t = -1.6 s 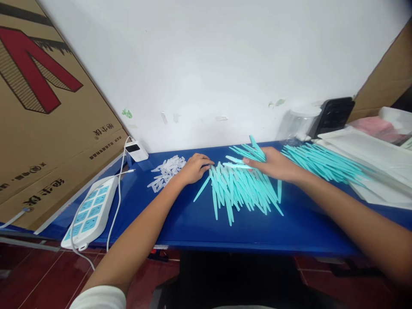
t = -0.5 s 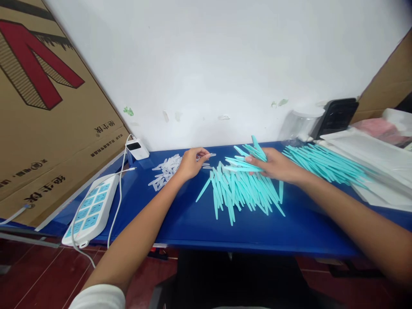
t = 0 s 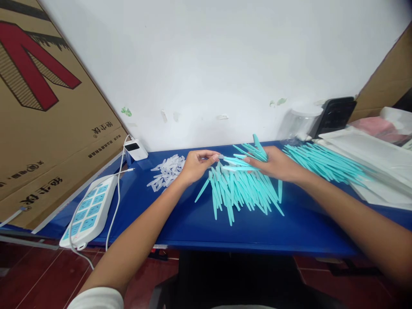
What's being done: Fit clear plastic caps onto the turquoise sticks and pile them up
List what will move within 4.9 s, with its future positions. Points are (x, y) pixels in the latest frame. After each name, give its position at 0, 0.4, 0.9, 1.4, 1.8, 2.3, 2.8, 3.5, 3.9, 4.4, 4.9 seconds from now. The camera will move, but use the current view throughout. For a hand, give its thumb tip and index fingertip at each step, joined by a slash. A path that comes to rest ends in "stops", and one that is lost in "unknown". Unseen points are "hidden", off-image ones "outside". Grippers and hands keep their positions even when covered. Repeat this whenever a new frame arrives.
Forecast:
clear plastic cap: (220, 156) (223, 155) (229, 162) hidden hidden hidden hidden hidden hidden hidden hidden
clear plastic cap: hidden hidden hidden hidden (209, 168) (221, 159) (231, 162) (229, 161) (228, 163) (221, 161) (219, 157)
left hand: (220, 157)/(220, 155) (220, 157)/(219, 154) (225, 163)/(226, 160) (216, 156)/(219, 149) (209, 169)/(207, 168) (217, 159)/(218, 160) (225, 160)/(228, 160) (228, 160)/(222, 157) (226, 164)/(218, 154) (221, 157)/(216, 146) (219, 154)/(217, 148)
right hand: (243, 161)/(254, 168) (244, 159)/(256, 167) (243, 164)/(255, 171) (244, 163)/(261, 170) (243, 172)/(265, 175) (242, 167)/(252, 174) (245, 165)/(252, 176) (246, 166)/(260, 178) (244, 167)/(257, 180) (244, 168)/(254, 176) (243, 168)/(249, 169)

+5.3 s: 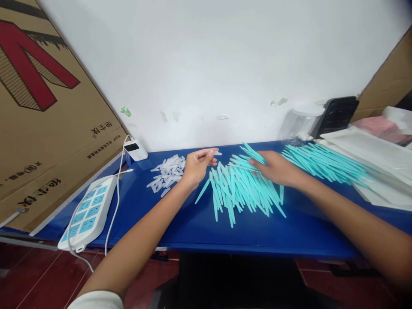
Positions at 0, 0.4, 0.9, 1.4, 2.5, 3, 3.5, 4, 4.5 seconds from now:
bunch of turquoise sticks: (253, 160) (255, 157) (253, 157) (252, 159) (251, 155) (247, 158) (246, 158) (245, 161) (245, 161)
clear plastic cap: (218, 154) (226, 156) (232, 161) (235, 162) hidden hidden hidden hidden hidden
clear plastic cap: hidden hidden hidden hidden (201, 164) (205, 166) (209, 162) (224, 159) (228, 162)
left hand: (217, 151)/(218, 150) (224, 156)/(224, 156) (230, 163)/(229, 159) (231, 165)/(229, 161) (203, 164)/(204, 160) (206, 165)/(205, 165) (211, 159)/(211, 158) (222, 156)/(220, 156) (223, 157)/(222, 159)
right hand: (246, 162)/(255, 168) (254, 159)/(256, 165) (245, 164)/(255, 172) (243, 165)/(255, 174) (247, 161)/(249, 164) (243, 166)/(251, 173) (243, 166)/(252, 172) (243, 169)/(250, 175) (241, 170)/(248, 175)

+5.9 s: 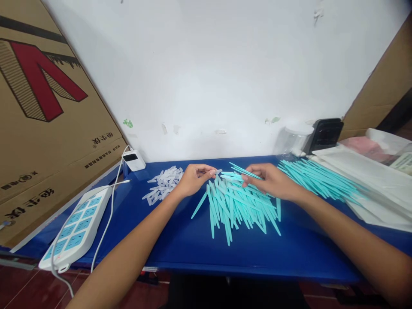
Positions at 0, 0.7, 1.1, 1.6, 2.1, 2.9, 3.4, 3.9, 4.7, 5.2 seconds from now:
clear plastic cap: (218, 172) (221, 172) (223, 175) (226, 180) hidden hidden hidden hidden hidden hidden
clear plastic cap: hidden hidden hidden hidden hidden hidden (197, 182) (198, 181) (215, 172) (219, 172)
left hand: (217, 172)/(217, 172) (218, 173)/(218, 174) (219, 174)/(220, 176) (225, 176)/(223, 180) (225, 176)/(222, 180) (226, 178)/(224, 181) (197, 171)/(196, 171) (200, 183)/(198, 183) (218, 172)/(218, 168) (218, 170)/(216, 170)

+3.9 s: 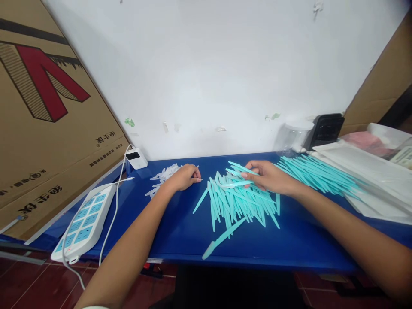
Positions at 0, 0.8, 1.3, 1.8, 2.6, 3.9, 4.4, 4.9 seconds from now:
clear plastic cap: (199, 179) (215, 169) (219, 169) (221, 171) (228, 175) hidden hidden hidden
clear plastic cap: hidden hidden hidden hidden (193, 168) (204, 167) (203, 170) (215, 170)
left hand: (200, 180)/(199, 181) (218, 169)/(218, 165) (218, 167)/(216, 167) (218, 166)/(217, 171) (229, 173)/(224, 183) (202, 168)/(201, 165) (204, 170)/(201, 171) (216, 169)/(215, 170)
right hand: (240, 175)/(247, 177) (239, 175)/(243, 180) (240, 175)/(243, 180) (240, 176)/(245, 182) (238, 181)/(248, 186) (239, 174)/(245, 182) (238, 177)/(245, 184) (239, 180)/(242, 188)

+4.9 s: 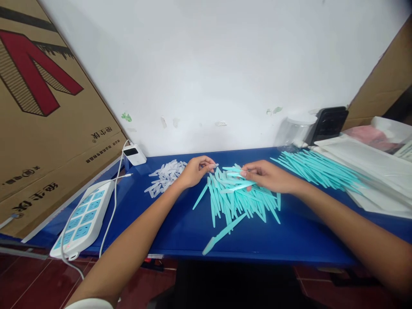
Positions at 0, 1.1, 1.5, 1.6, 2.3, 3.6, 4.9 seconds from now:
bunch of turquoise sticks: (238, 176) (239, 175) (239, 175) (239, 175) (237, 176) (239, 170) (241, 167)
clear plastic cap: (215, 166) (222, 167) (222, 167) (222, 166) (224, 168) hidden hidden
clear plastic cap: hidden hidden hidden hidden hidden (216, 164) (224, 163)
right hand: (240, 176)/(243, 184) (241, 176)/(242, 182) (241, 176)/(244, 185) (241, 176)/(244, 184) (239, 178)/(241, 184) (240, 174)/(241, 177) (242, 170)/(246, 173)

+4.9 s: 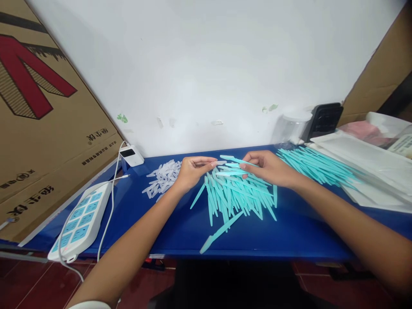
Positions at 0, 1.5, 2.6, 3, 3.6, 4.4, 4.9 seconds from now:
bunch of turquoise sticks: (238, 166) hidden (277, 137) (275, 151) (250, 177) hidden hidden
turquoise stick: (222, 231) (222, 231) (228, 218) (221, 188) hidden hidden hidden
left hand: (218, 165)/(217, 161) (217, 161)/(217, 164) (220, 221)/(222, 217) (215, 197)/(220, 199) (213, 190)/(196, 187) (219, 223)/(205, 203) (221, 213)/(204, 197)

